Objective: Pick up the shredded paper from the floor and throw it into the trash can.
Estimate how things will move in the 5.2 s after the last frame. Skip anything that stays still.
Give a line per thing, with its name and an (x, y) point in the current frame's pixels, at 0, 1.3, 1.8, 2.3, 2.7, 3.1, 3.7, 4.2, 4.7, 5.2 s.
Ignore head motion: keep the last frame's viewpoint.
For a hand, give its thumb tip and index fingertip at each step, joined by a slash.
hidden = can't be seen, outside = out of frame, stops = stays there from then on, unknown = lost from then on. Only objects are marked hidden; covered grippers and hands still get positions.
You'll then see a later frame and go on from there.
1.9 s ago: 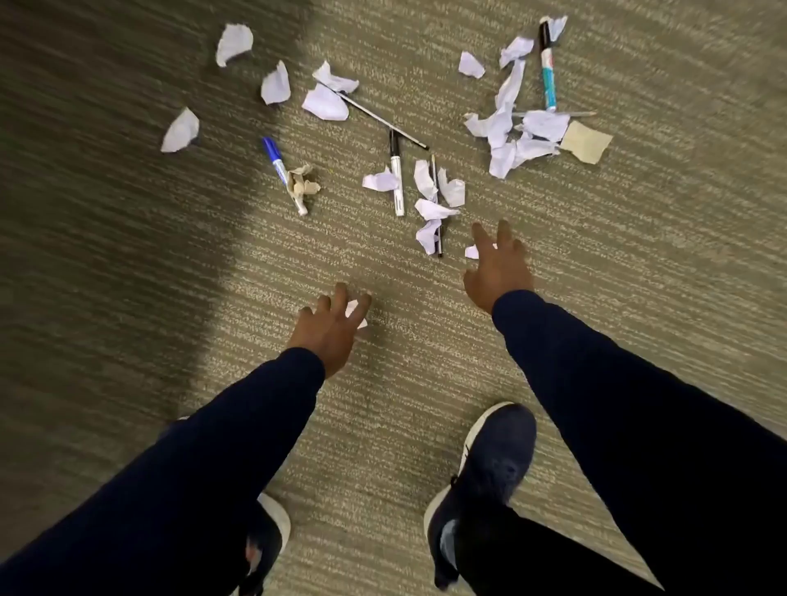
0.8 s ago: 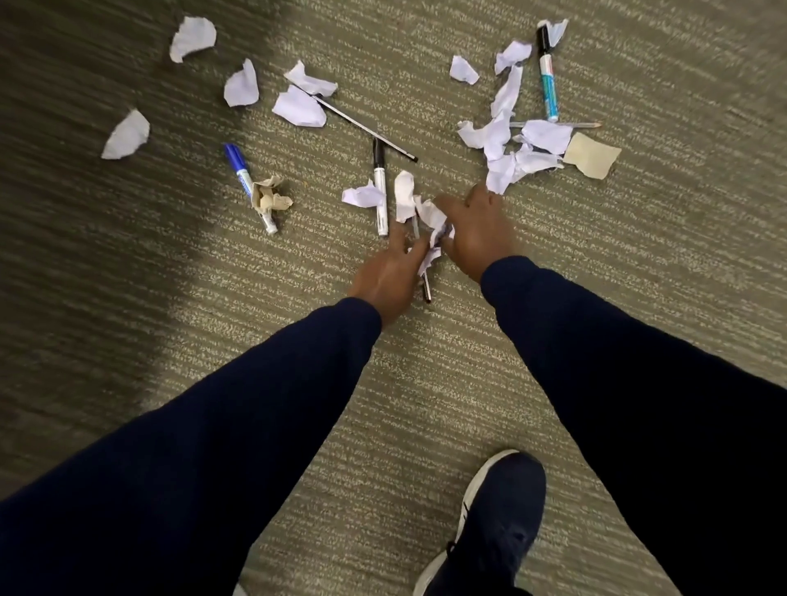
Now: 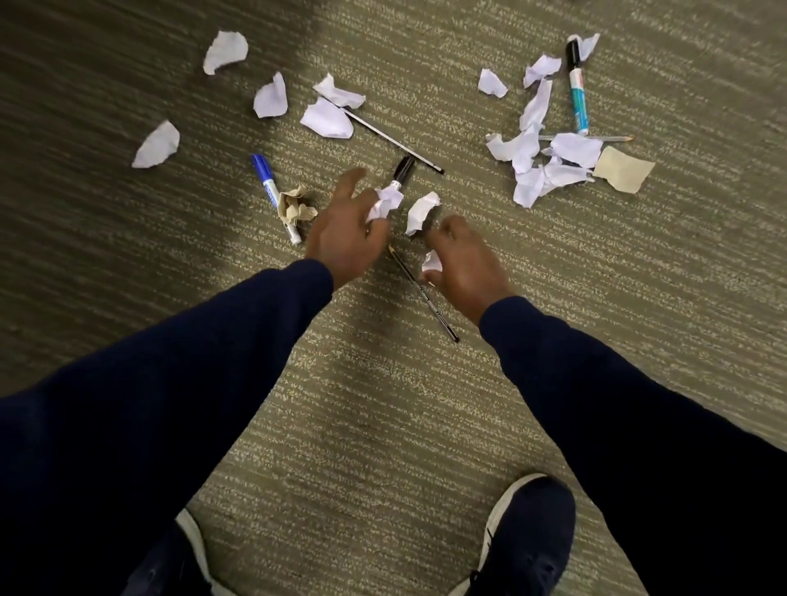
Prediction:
white paper scraps: (386, 202) (10, 330) outside outside outside hidden hidden hidden hidden hidden
white paper scraps: (432, 262) (131, 292) outside outside outside hidden hidden hidden hidden hidden
white paper scraps: (327, 119) (327, 119) (327, 119) (327, 119) (327, 119) (327, 119) (327, 119) (327, 118) (269, 125) (210, 132)
white paper scraps: (338, 93) (338, 93) (338, 93) (338, 93) (338, 93) (338, 93) (338, 93) (338, 93) (346, 95) (266, 116)
left hand: (383, 212)/(378, 208) outside/(18, 328) outside outside outside outside (241, 135)/(226, 123) (341, 151)/(340, 124) (324, 153)/(332, 142) (167, 146)/(142, 122)
right hand: (429, 275)/(430, 244) (122, 301)/(133, 292) outside outside outside outside (339, 138)/(340, 101) (388, 102)/(364, 53) (343, 87)/(346, 74) (268, 112)/(257, 102)

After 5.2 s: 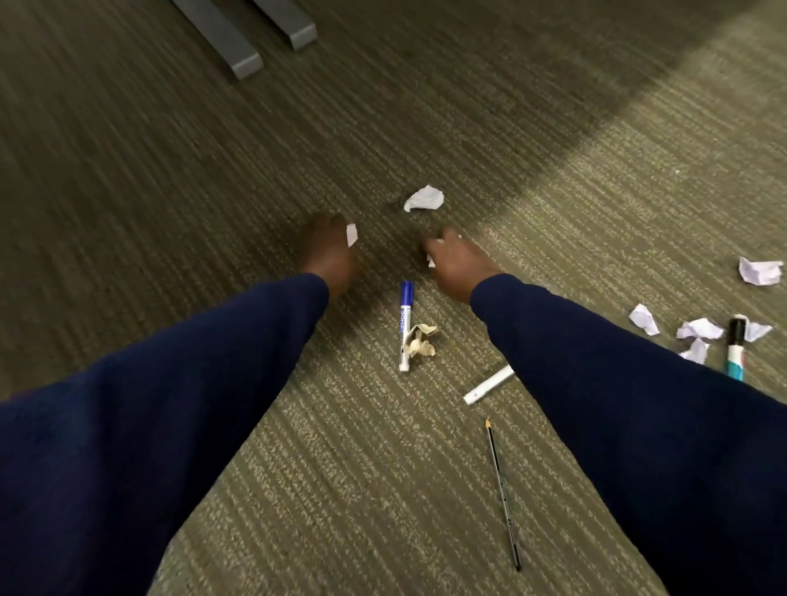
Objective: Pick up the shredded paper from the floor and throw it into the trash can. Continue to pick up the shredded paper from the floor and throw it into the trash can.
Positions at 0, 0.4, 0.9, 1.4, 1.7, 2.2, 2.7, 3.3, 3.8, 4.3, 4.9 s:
white paper scraps: (382, 249) (344, 237) (343, 239) (271, 239) outside outside outside outside hidden hidden hidden
white paper scraps: (433, 258) (415, 199) (426, 217) (333, 213) (113, 227) outside outside outside hidden hidden hidden
white paper scraps: (655, 389) (655, 389) (655, 389) (655, 389) (655, 389) (655, 389) (655, 389) (655, 389) (655, 389) (655, 389) (676, 391)
left hand: (348, 248)/(340, 223) (350, 249)/(346, 227) (342, 257)/(331, 216) (269, 255)/(274, 261) (1, 264)/(22, 283) outside outside outside (270, 240)/(279, 246) (509, 376)/(502, 347) (665, 430)/(697, 399)
right hand: (438, 258)/(432, 245) (424, 212)/(399, 174) (419, 222)/(431, 216) (333, 199)/(331, 212) (132, 211)/(123, 223) outside outside outside (300, 231)/(312, 243) (627, 430)/(641, 411) (663, 459)/(699, 420)

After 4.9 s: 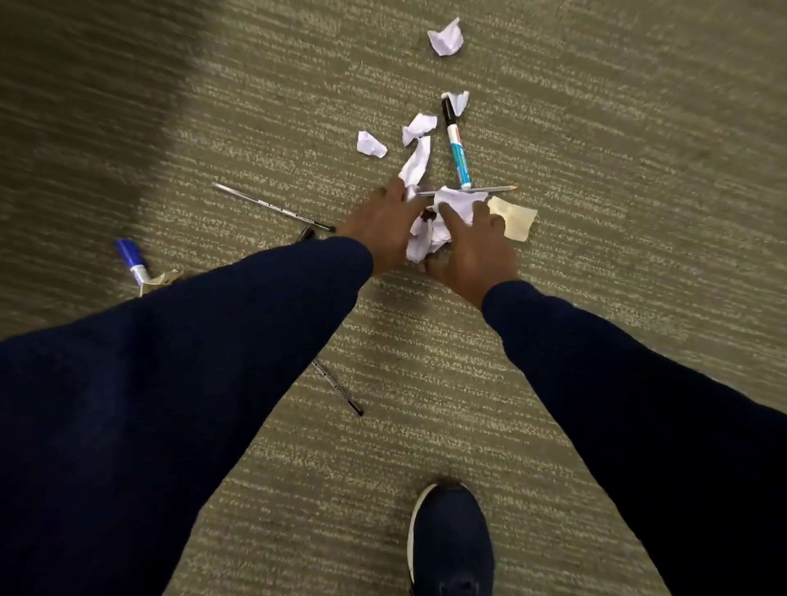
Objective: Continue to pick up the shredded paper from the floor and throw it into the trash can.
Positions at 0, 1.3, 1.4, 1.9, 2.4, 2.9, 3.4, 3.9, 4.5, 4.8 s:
white paper scraps: (413, 197) (430, 162) (416, 156) (426, 260) (433, 266) (384, 293) (251, 344) outside hidden hidden
white paper scraps: (459, 205) (442, 201) (452, 200) (565, 214) (458, 249) (449, 275) (391, 303) (233, 316) outside hidden
left hand: (414, 236)/(427, 194) (416, 179)/(412, 142) (412, 176)/(409, 159) (419, 273)/(415, 273) (412, 293)/(432, 250) (387, 301)/(382, 288) (267, 331)/(290, 330) (42, 382)/(76, 403) outside unknown
right hand: (430, 259)/(445, 210) (444, 213)/(446, 206) (447, 206)/(453, 206) (558, 215)/(558, 210) (457, 253)/(454, 230) (452, 275)/(465, 254) (397, 298)/(407, 292) (252, 286)/(268, 300) outside unknown

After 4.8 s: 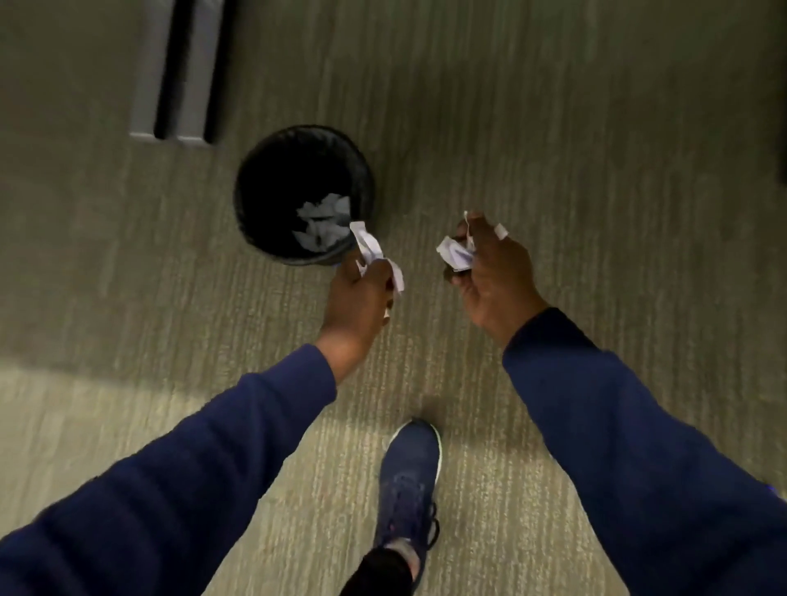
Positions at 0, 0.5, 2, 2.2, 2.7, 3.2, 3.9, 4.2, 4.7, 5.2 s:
crumpled tan paper: hidden hidden hidden hidden hidden hidden hidden hidden outside (721, 527)
white paper scraps: (374, 253) (269, 194) hidden hidden hidden hidden hidden hidden hidden hidden
white paper scraps: (462, 249) (318, 188) hidden hidden hidden hidden hidden hidden hidden hidden
white paper scraps: outside outside outside outside outside outside outside outside outside (721, 525)
left hand: (384, 271)/(398, 292) (302, 193)/(305, 194) (744, 554)/(771, 542) (759, 551)/(767, 541) outside outside outside outside outside (724, 538)/(746, 547)
right hand: (465, 218)/(458, 237) (307, 117)/(305, 157) outside outside outside outside outside outside outside outside

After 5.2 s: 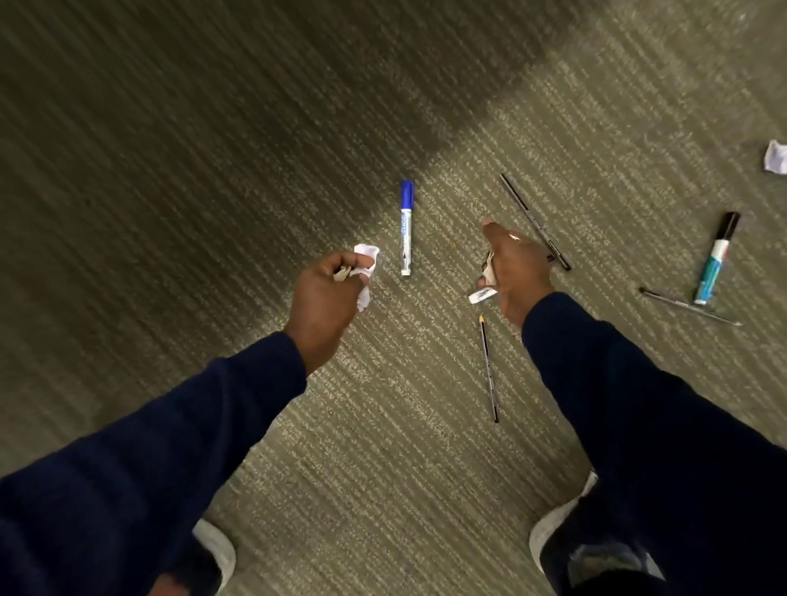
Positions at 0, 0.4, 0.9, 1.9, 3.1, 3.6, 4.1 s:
flat tan paper scrap: (489, 269) hidden hidden (756, 209) (23, 331) outside outside
crumpled tan paper: (344, 272) (455, 246) (483, 262) (630, 205) outside outside hidden
white paper scraps: (365, 264) (475, 238) (501, 258) (653, 202) outside outside outside
crumpled white paper: (776, 157) (776, 157) (776, 157) outside outside outside outside
left hand: (361, 277)/(371, 267) (468, 252)/(479, 246) (493, 266)/(507, 261) (640, 212)/(654, 209) outside outside outside
right hand: (483, 221)/(490, 247) (542, 218)/(544, 209) (538, 303)/(531, 270) outside outside outside outside

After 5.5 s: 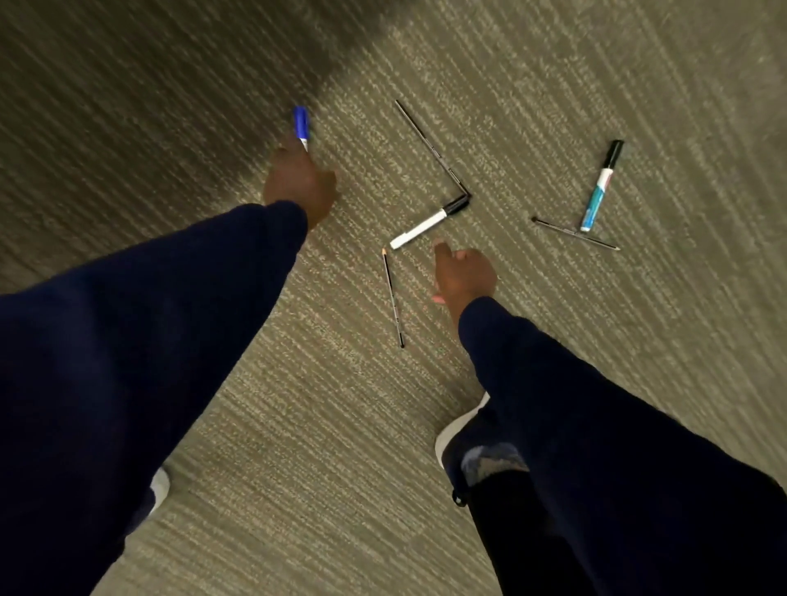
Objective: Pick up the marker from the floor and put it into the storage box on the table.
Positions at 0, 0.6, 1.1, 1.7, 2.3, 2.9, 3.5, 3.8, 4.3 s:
blue-capped marker: (303, 135) (321, 160) (410, 204) (280, 156) hidden hidden hidden hidden hidden
white marker with black cap: (429, 222) (455, 234) (611, 190) (388, 189) hidden hidden hidden hidden hidden
teal marker with black cap: (601, 186) (601, 186) (604, 183) (368, 176) hidden hidden hidden hidden hidden
left hand: (326, 167)/(296, 149) (334, 163)/(318, 164) (419, 202)/(420, 216) (278, 136)/(297, 170) unknown
right hand: (433, 230)/(438, 255) (454, 214)/(453, 224) (601, 200)/(628, 190) (372, 194)/(338, 189) unknown

